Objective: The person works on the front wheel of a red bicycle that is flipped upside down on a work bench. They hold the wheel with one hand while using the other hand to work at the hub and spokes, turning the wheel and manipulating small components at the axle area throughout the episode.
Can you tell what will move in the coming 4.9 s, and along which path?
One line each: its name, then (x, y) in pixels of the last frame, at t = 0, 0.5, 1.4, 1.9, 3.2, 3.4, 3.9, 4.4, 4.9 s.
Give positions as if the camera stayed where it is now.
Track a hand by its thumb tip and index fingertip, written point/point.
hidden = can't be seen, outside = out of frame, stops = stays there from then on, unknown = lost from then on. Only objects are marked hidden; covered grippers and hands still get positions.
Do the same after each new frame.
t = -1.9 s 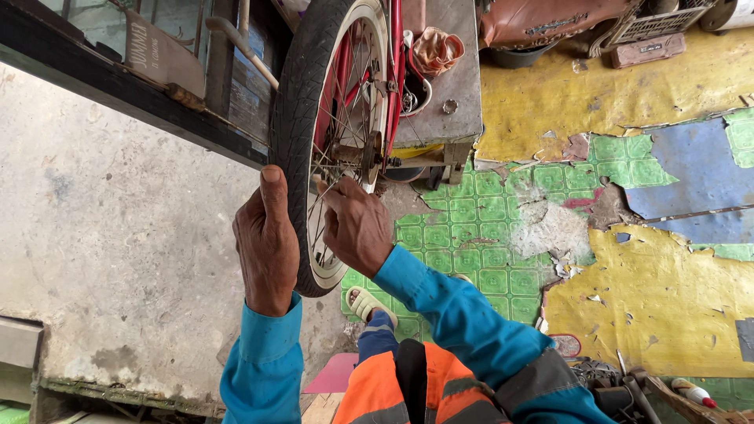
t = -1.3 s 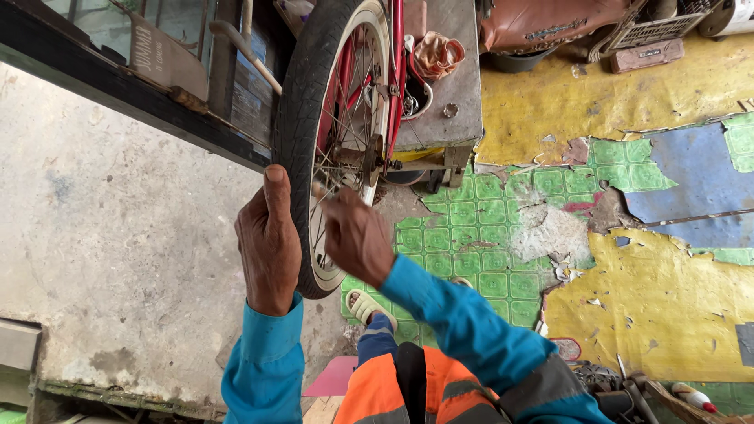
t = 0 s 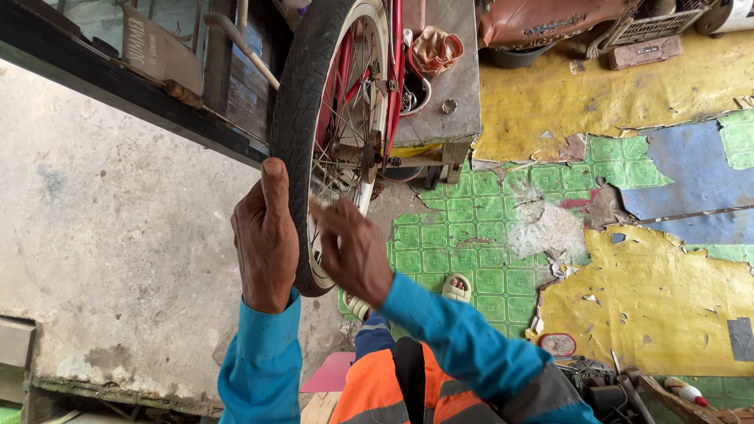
brown sandpaper strip: (313, 205) (316, 188) (313, 209) (325, 204) (348, 215) (345, 205) (346, 227) (354, 211) (358, 216)
left hand: (267, 166)/(283, 220) (266, 166)/(287, 216) (266, 163)/(284, 216) (268, 160)/(286, 210) (282, 221)/(296, 218) (280, 205)/(293, 214) (290, 203)/(292, 218) (289, 176)/(296, 192) (292, 164)/(300, 175)
right hand: (328, 227)/(313, 207) (332, 212)/(315, 194) (327, 239)/(315, 224) (343, 212)/(328, 200) (361, 226)/(349, 211) (356, 218)/(342, 201) (355, 237)/(345, 223) (364, 226)/(354, 209) (367, 227)/(356, 219)

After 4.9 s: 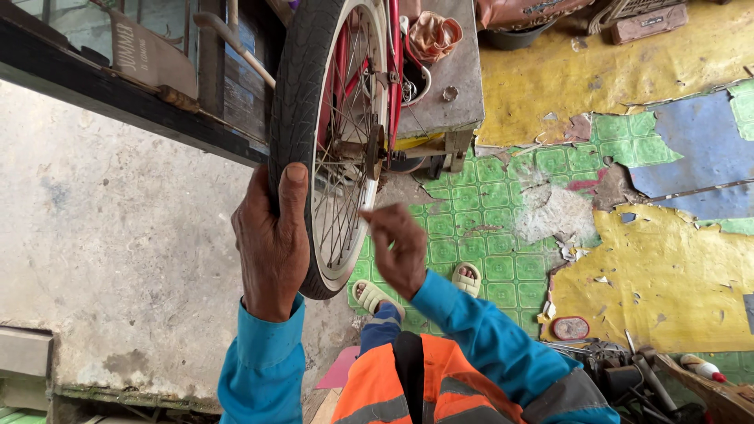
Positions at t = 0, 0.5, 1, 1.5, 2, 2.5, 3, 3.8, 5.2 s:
brown sandpaper strip: (363, 214) (318, 215) (319, 235) (321, 240) (337, 236) (329, 240) (397, 209) (373, 192) (362, 211)
left hand: (293, 169)/(301, 178) (292, 168)/(299, 177) (291, 146)/(296, 179) (291, 147)/(296, 175) (292, 143)/(298, 171) (292, 141)/(299, 167) (361, 202)/(343, 180) (360, 212)/(350, 221) (360, 221)/(357, 217)
right hand: (373, 226)/(361, 217) (339, 219)/(318, 211) (335, 266)/(320, 247) (338, 255)/(324, 241) (348, 237)/(339, 238) (338, 242)/(328, 238) (422, 176)/(405, 170) (437, 173)/(432, 143) (372, 219)/(372, 215)

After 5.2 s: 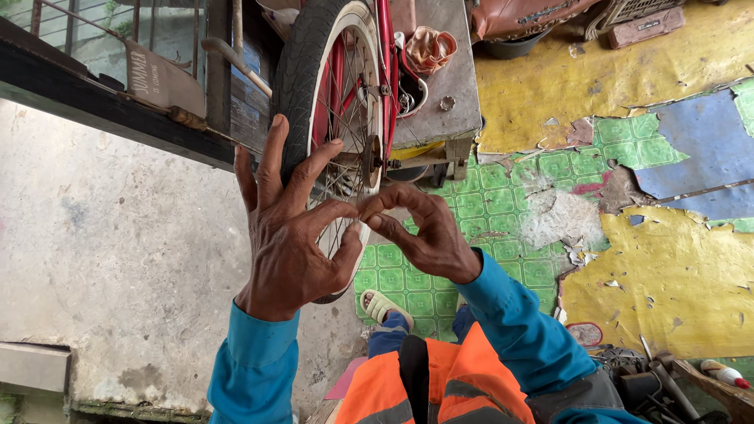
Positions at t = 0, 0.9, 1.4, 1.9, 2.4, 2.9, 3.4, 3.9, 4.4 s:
brown sandpaper strip: (359, 217) (339, 244) (333, 226) (316, 242) (315, 240) (315, 217) (317, 214) (313, 225) (314, 236)
left hand: (358, 226)/(355, 223) (325, 184)/(321, 148) (291, 205)/(282, 191) (290, 193)/(283, 185) (290, 185)/(281, 179) (289, 173)/(281, 166) (293, 165)/(280, 158) stops
right hand: (369, 224)/(369, 221) (349, 253)/(339, 239) (344, 248)/(332, 231) (329, 257)/(315, 240) (328, 260)/(314, 241) (330, 250)/(312, 228) (332, 244)/(313, 224) (338, 248)/(314, 228) (341, 249)/(317, 231)

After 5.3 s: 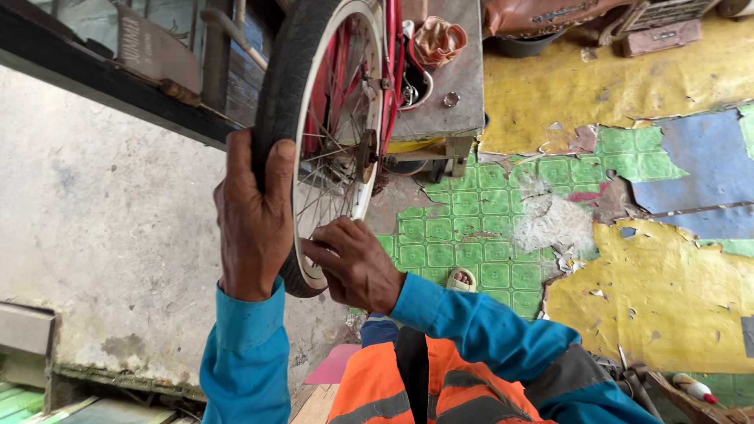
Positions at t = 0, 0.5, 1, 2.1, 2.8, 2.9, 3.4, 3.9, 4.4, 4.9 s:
brown sandpaper strip: (303, 241) (303, 241) (307, 234) (304, 244) (302, 239) (301, 242) (301, 238) (299, 239) (315, 230) (307, 236)
left hand: (284, 147)/(277, 149) (284, 141)/(270, 114) (287, 137)/(279, 127) (286, 129)/(279, 128) (285, 127)/(279, 123) (287, 124)/(279, 118) (288, 125)/(280, 113) (288, 122)/(280, 122) (286, 124)/(280, 105) (289, 121)/(281, 118)

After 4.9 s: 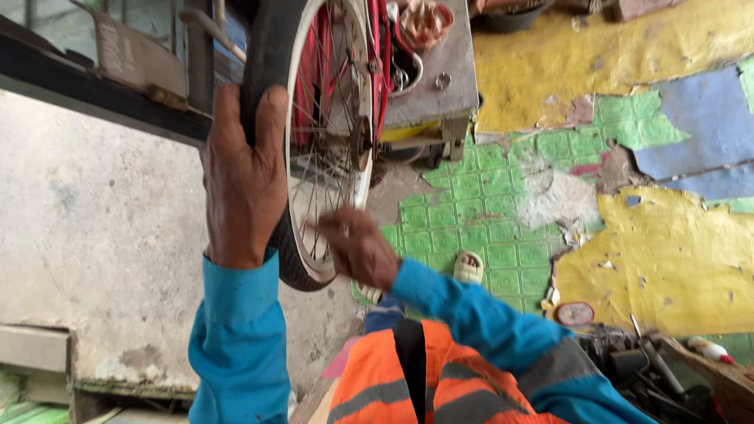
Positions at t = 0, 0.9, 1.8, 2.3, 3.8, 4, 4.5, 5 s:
brown sandpaper strip: (309, 224) (310, 183) (324, 190) (301, 204) (305, 193) (298, 204) (301, 217) (299, 209)
left hand: (277, 98)/(270, 99) (278, 86)/(269, 89) (292, 185)/(255, 160) (278, 171)/(265, 174) (278, 156)/(267, 158) (280, 159)/(271, 161) (278, 156)/(269, 155) (277, 152)/(267, 161)
right hand: (333, 241)/(303, 218) (327, 212)/(308, 186) (338, 201)/(328, 189) (323, 215)/(305, 200) (321, 212)/(309, 194) (314, 218)/(298, 200) (319, 230)/(305, 212) (315, 225)/(299, 210)

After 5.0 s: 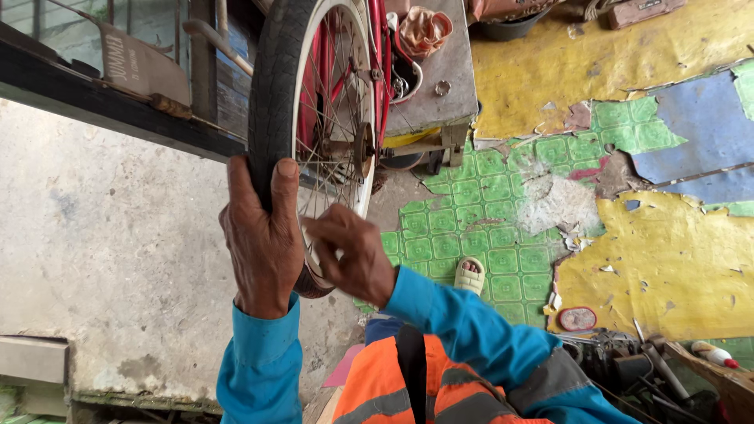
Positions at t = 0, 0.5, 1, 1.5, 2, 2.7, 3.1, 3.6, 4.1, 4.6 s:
brown sandpaper strip: (304, 220) (304, 215) (303, 229) (303, 224) (306, 210) (307, 209) (312, 184) (298, 213) (321, 218) (336, 209)
left hand: (284, 166)/(273, 173) (286, 163)/(272, 175) (283, 164)/(273, 171) (284, 165)/(274, 170) (287, 160)/(273, 171) (284, 156)/(268, 166) (282, 158)/(271, 169) (280, 157)/(268, 169) (283, 151)/(272, 161) (282, 147)/(261, 130)
right hand: (320, 235)/(305, 221) (321, 229)/(308, 220) (319, 242)/(308, 233) (319, 235)/(305, 225) (323, 220)/(308, 210) (318, 220)/(307, 214) (323, 189)/(312, 182) (307, 226)/(297, 210) (341, 231)/(325, 217) (344, 219)/(334, 207)

